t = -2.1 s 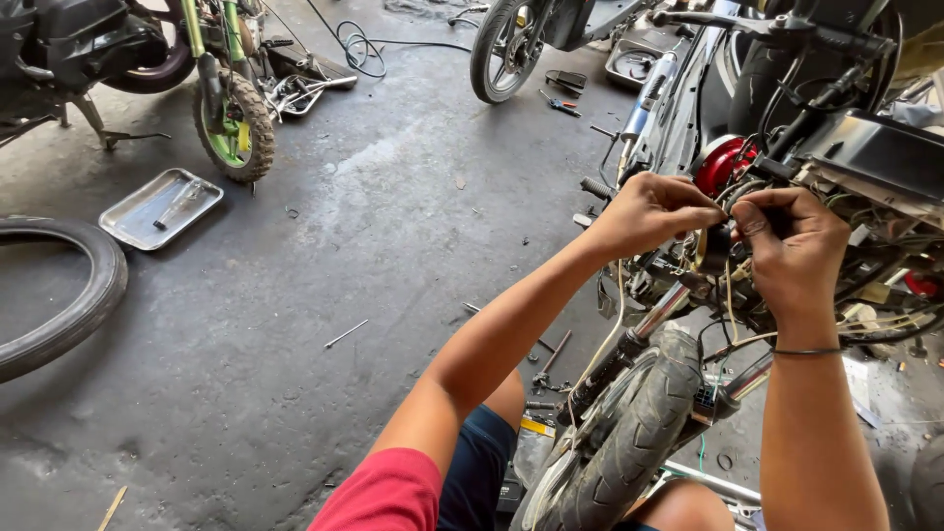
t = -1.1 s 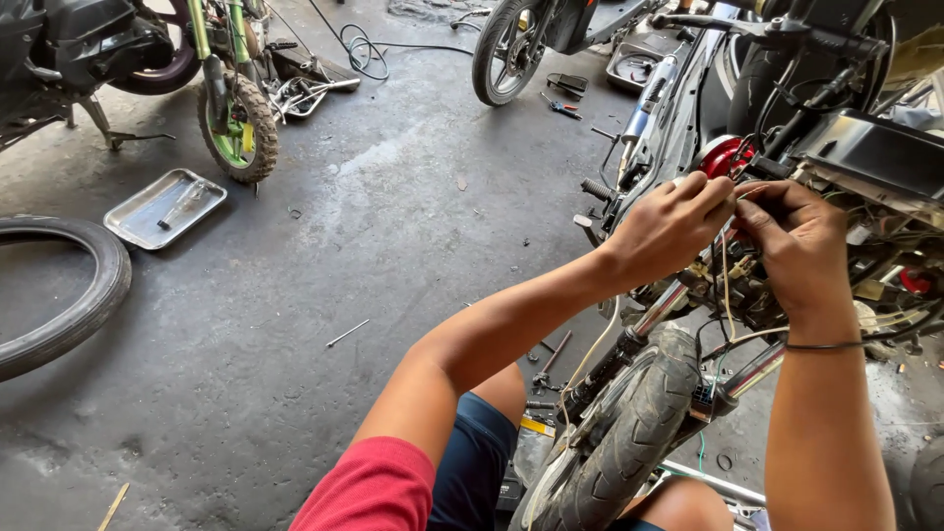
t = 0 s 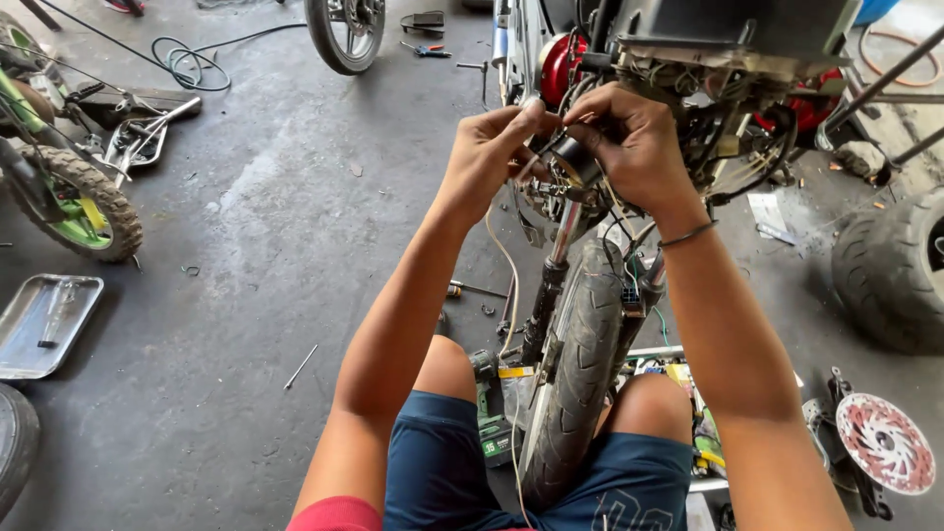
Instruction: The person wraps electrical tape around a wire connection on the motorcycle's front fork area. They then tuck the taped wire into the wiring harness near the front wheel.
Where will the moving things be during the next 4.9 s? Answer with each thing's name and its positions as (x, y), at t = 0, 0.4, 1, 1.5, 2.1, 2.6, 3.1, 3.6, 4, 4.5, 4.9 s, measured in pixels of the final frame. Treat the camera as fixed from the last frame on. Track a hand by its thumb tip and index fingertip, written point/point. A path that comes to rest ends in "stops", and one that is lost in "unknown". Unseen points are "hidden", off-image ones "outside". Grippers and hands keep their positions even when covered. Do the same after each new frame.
roll of black electrical tape: (575, 162) (568, 175) (556, 192) (523, 147) (530, 118) (536, 168) (592, 141) (653, 243) (707, 334) (690, 445) hidden
long white wire: (515, 277) (507, 278) (510, 280) (512, 281) (540, 273) (518, 274) (521, 278) (521, 307) (528, 358) (511, 285) (554, 222)
left hand: (548, 130)/(559, 124) (555, 151)/(552, 146) (566, 160)/(562, 154) (528, 165)/(517, 118) (539, 156)/(516, 103) (524, 126)/(532, 124) (562, 154)/(548, 146) (564, 160)/(568, 164) (533, 151)/(530, 178) (564, 185)/(574, 199) (581, 233)/(565, 216)
right hand: (564, 123)/(566, 117) (598, 151)/(605, 151) (567, 179)/(558, 185) (556, 161)/(556, 146) (550, 149)/(547, 136) (548, 140)/(545, 137) (576, 152)/(587, 136) (576, 180)/(577, 227) (728, 371)/(698, 329) (671, 437)/(698, 443) (667, 292)/(670, 286)

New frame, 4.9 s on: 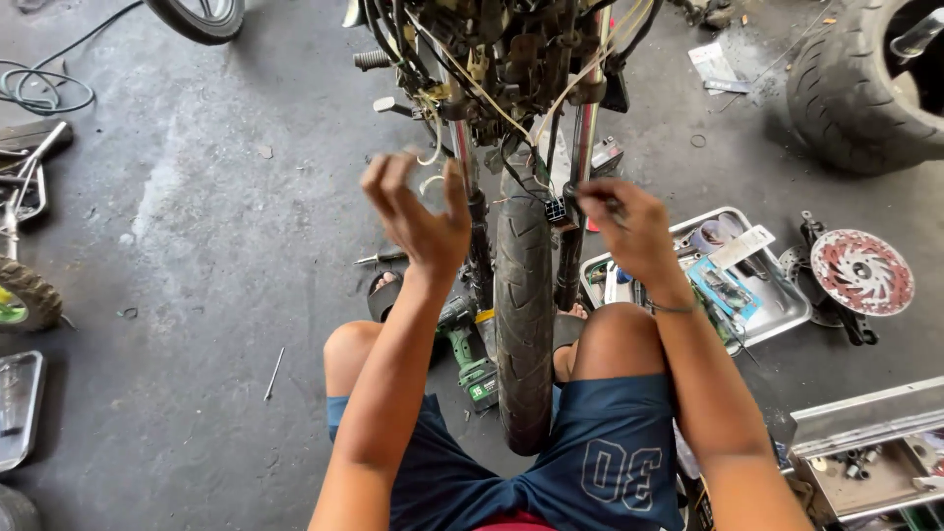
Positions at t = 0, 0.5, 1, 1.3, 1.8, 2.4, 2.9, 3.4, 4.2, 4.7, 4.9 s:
small black and silver switch module with wires: (559, 212) (562, 261) (543, 272) (549, 270) (566, 266) (581, 249) (464, 60) (485, 13) (532, 20) outside (496, 7)
left hand: (455, 165)/(425, 150) (506, 175)/(511, 168) (510, 210)/(515, 202) (498, 223)/(502, 208) (496, 194)/(498, 197) (560, 253)/(596, 239) (470, 92)/(480, 67) (501, 38)/(491, 33) (461, 119)/(474, 116) (472, 122)/(462, 112) (479, 117)/(466, 108)
right hand: (585, 201)/(588, 191) (534, 203)/(529, 202) (537, 192)/(539, 195) (544, 194)/(544, 188) (560, 188)/(555, 178) (558, 188)/(564, 172) (575, 115)/(565, 94) (486, 94)/(482, 67) (498, 73)/(489, 78) (476, 52)/(481, 59) (470, 53)/(480, 69)

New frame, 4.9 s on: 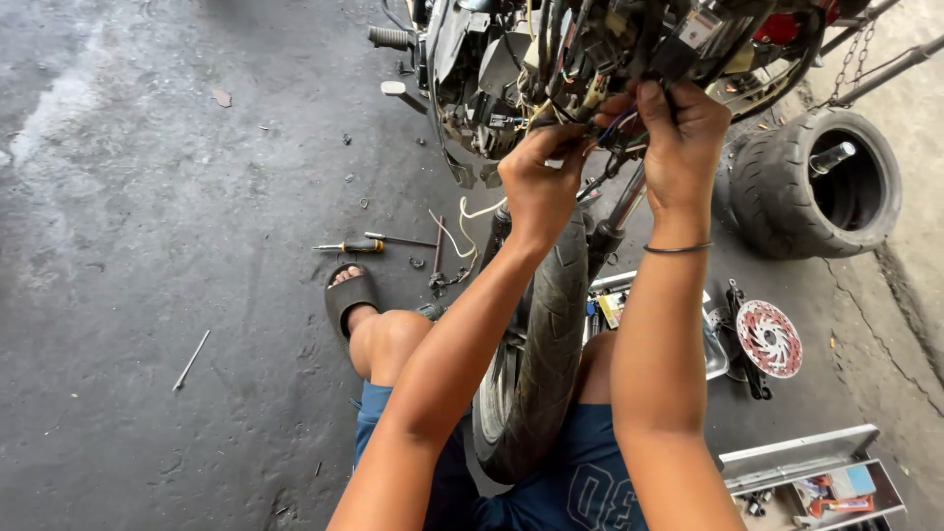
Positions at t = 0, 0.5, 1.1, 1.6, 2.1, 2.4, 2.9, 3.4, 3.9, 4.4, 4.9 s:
small black and silver switch module with wires: (684, 43) (694, 41) (702, 93) (704, 100) (642, 107) (635, 102) (699, 119) (701, 93) (695, 77) (703, 59) (705, 54)
left hand: (594, 139)/(584, 127) (614, 143)/(619, 123) (589, 139)/(589, 126) (628, 72)/(638, 59) (665, 55)/(646, 28) (666, 37)/(640, 16) (638, 38)/(631, 20) (659, 180)/(639, 166) (588, 168)/(594, 158) (582, 165)/(576, 158) (561, 162)/(563, 148)
right hand: (641, 79)/(626, 95) (653, 81)/(633, 101) (671, 122)/(644, 134) (671, 140)/(648, 149) (624, 151)/(610, 169) (619, 142)/(605, 171) (659, 158)/(641, 162) (661, 128)/(643, 131) (655, 112)/(633, 115) (656, 95)/(635, 92) (654, 96)/(633, 95)

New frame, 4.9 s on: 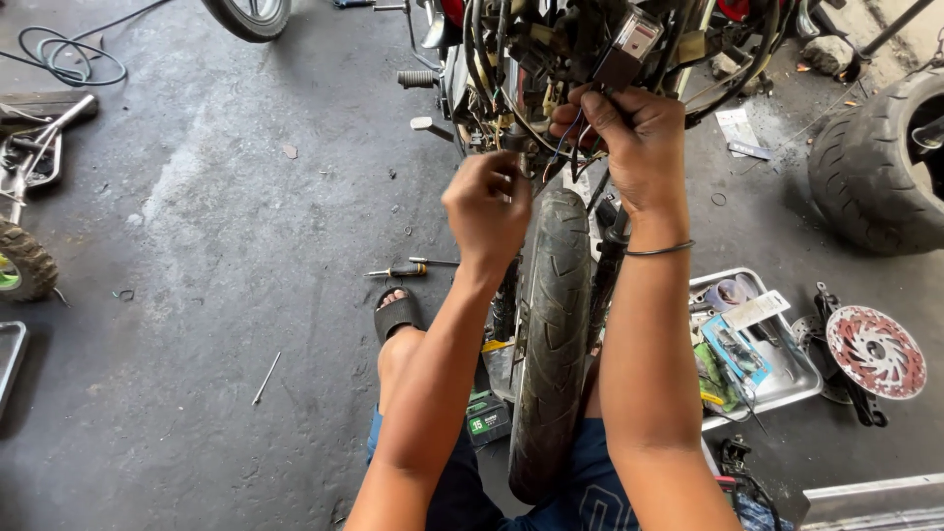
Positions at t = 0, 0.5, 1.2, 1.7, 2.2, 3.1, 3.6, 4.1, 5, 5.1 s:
small black and silver switch module with wires: (627, 49) (626, 53) (626, 54) (621, 54) (621, 49) (623, 53) (615, 64) stops
left hand: (521, 171)/(520, 158) (497, 129)/(491, 125) (534, 147)/(515, 134) (528, 127)/(535, 143) (518, 130)/(528, 140) (502, 48)/(503, 68) (512, 76)/(502, 80) (482, 88)/(489, 73) (490, 115)/(482, 120) (490, 126)/(477, 132)

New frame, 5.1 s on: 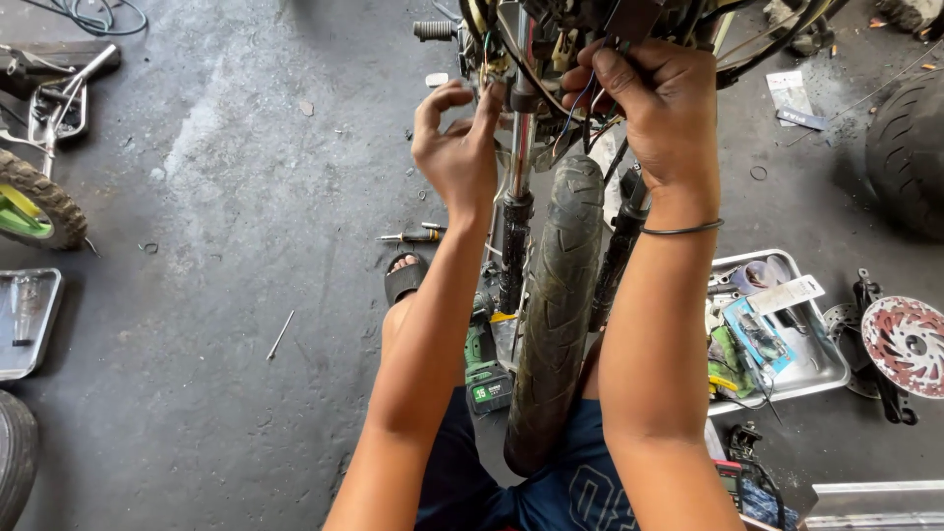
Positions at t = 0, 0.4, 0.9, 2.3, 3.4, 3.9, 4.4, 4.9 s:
left hand: (493, 90)/(481, 95) (526, 78)/(532, 92) (512, 78)/(532, 127) (563, 130)/(558, 100) (575, 146)/(546, 92) (580, 144)/(520, 83) (587, 141)/(527, 80) (585, 142)/(529, 82)

